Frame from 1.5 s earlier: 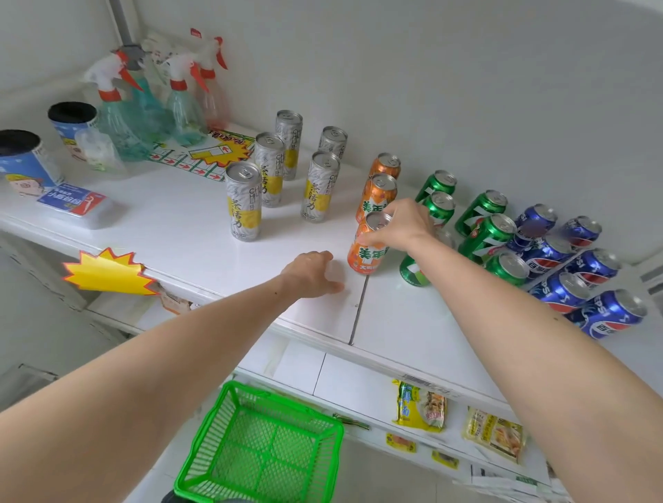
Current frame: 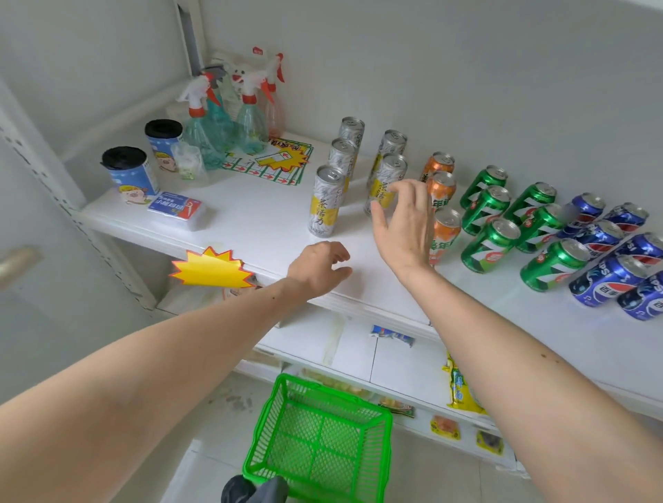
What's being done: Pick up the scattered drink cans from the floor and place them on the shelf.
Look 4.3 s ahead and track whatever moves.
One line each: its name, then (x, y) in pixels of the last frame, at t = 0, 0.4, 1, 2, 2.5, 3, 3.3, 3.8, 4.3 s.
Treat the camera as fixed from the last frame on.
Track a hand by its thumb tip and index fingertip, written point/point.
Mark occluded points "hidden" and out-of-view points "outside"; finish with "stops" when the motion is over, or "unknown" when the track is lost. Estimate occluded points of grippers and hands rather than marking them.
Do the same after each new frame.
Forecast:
tall silver and yellow can: hidden hidden (170, 394) (170, 394) (170, 394) (173, 393) (169, 394) (142, 387) (90, 375)
left hand: (348, 268)/(346, 258) (272, 318)/(268, 309) (37, 430)/(38, 417) (118, 428)/(116, 427) (156, 409)/(145, 407) (165, 399)/(158, 398) (160, 400)/(150, 402) (130, 386)/(119, 391) (70, 367)/(48, 377)
right hand: (377, 205)/(390, 194) (288, 260)/(298, 245) (82, 358)/(90, 338) (161, 396)/(171, 380) (181, 398)/(191, 381) (178, 397)/(185, 384) (176, 397)/(183, 385) (153, 396)/(160, 380) (96, 391)/(120, 363)

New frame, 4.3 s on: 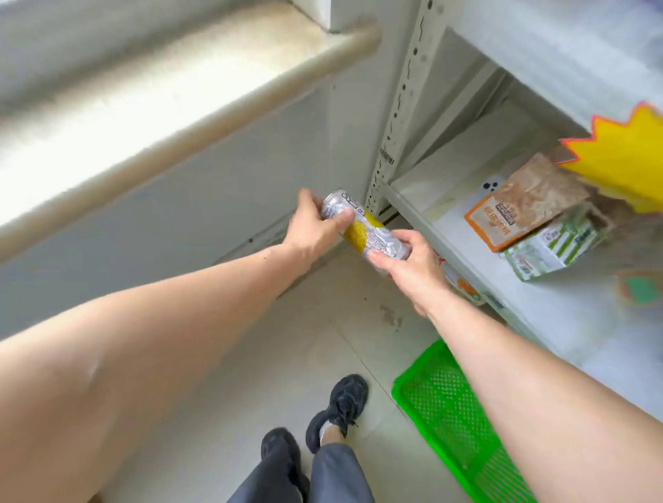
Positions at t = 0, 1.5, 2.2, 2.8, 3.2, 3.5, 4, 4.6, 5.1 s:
tall silver and yellow can: (364, 230) outside outside outside outside outside outside stops
right hand: (364, 252)/(387, 233) outside unknown

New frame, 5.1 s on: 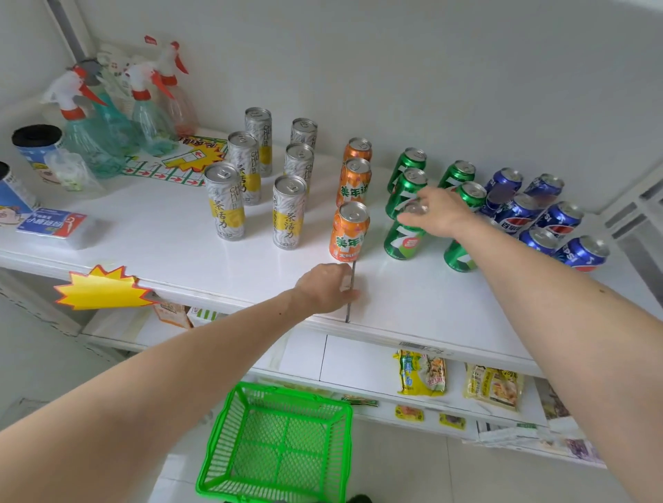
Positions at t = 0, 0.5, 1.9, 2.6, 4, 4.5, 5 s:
green 7-Up can: (406, 230) (416, 234) (417, 239) stops
green 7-Up can: (461, 255) (461, 255) (477, 252) stops
blue Pepsi can: (537, 243) (537, 243) (537, 243) (524, 256) (530, 264) stops
blue Pepsi can: (580, 254) (580, 254) (580, 254) (580, 254) (572, 268) (574, 273) (568, 280)
left hand: (358, 291)/(348, 270) (394, 295)/(379, 273) (457, 302)/(439, 278) (503, 314)/(484, 290) (550, 321)/(530, 301) (556, 322)/(537, 299) (550, 293)/(539, 276)
right hand: (394, 216)/(414, 204) (400, 234)/(405, 201) (477, 255)/(477, 229) (530, 258)/(523, 230) (585, 271)/(576, 250) (589, 276)/(577, 247) (577, 248)/(577, 219)

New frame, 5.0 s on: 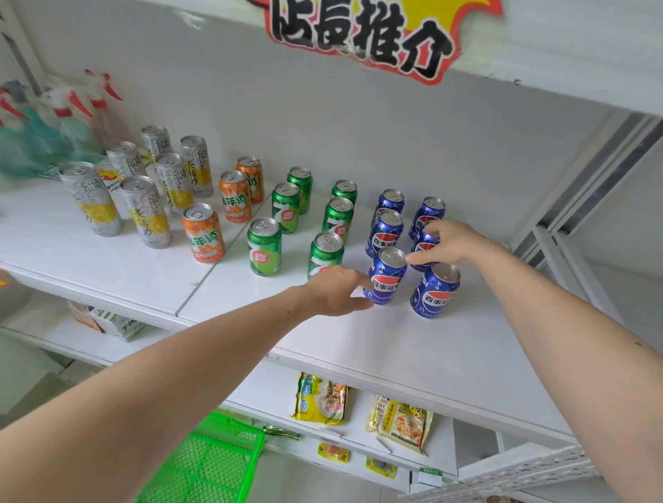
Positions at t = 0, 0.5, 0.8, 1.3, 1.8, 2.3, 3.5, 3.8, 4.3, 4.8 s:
blue Pepsi can: (425, 249) (425, 249) (425, 249) (425, 249) (425, 249) (425, 249) (425, 249) (424, 241) (425, 245) (413, 240)
left hand: (370, 300)/(372, 284) (304, 246)/(306, 235) (275, 210)/(273, 198) (297, 206)/(294, 184) (291, 207)/(292, 188) (291, 202)/(294, 184) (357, 213)/(366, 189) (376, 224)/(387, 201) (375, 226)/(383, 202) (299, 209)/(306, 184)
right hand: (405, 257)/(423, 233) (338, 208)/(351, 197) (328, 200)/(337, 184) (330, 222)/(341, 204) (330, 216)/(343, 202) (365, 213)/(378, 199) (380, 228)/(388, 215) (414, 242)/(427, 216) (420, 246)/(427, 224) (342, 166)/(361, 193)

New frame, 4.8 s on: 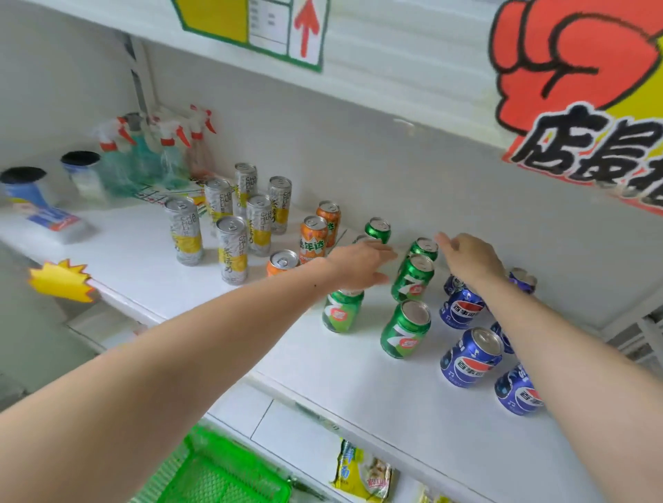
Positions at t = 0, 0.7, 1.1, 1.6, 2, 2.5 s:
orange Mirinda can: (283, 265) (283, 265) (279, 280) (286, 280) stops
left hand: (390, 274)/(398, 246) (232, 234)/(245, 207) (209, 232)/(225, 206) (223, 232)/(239, 227) (224, 232)/(236, 225) (229, 238)/(240, 219)
right hand: (438, 232)/(455, 263) (284, 205)/(305, 231) (262, 254)/(286, 237) (265, 277)/(284, 251) (268, 277)/(289, 249) (264, 273)/(292, 249)

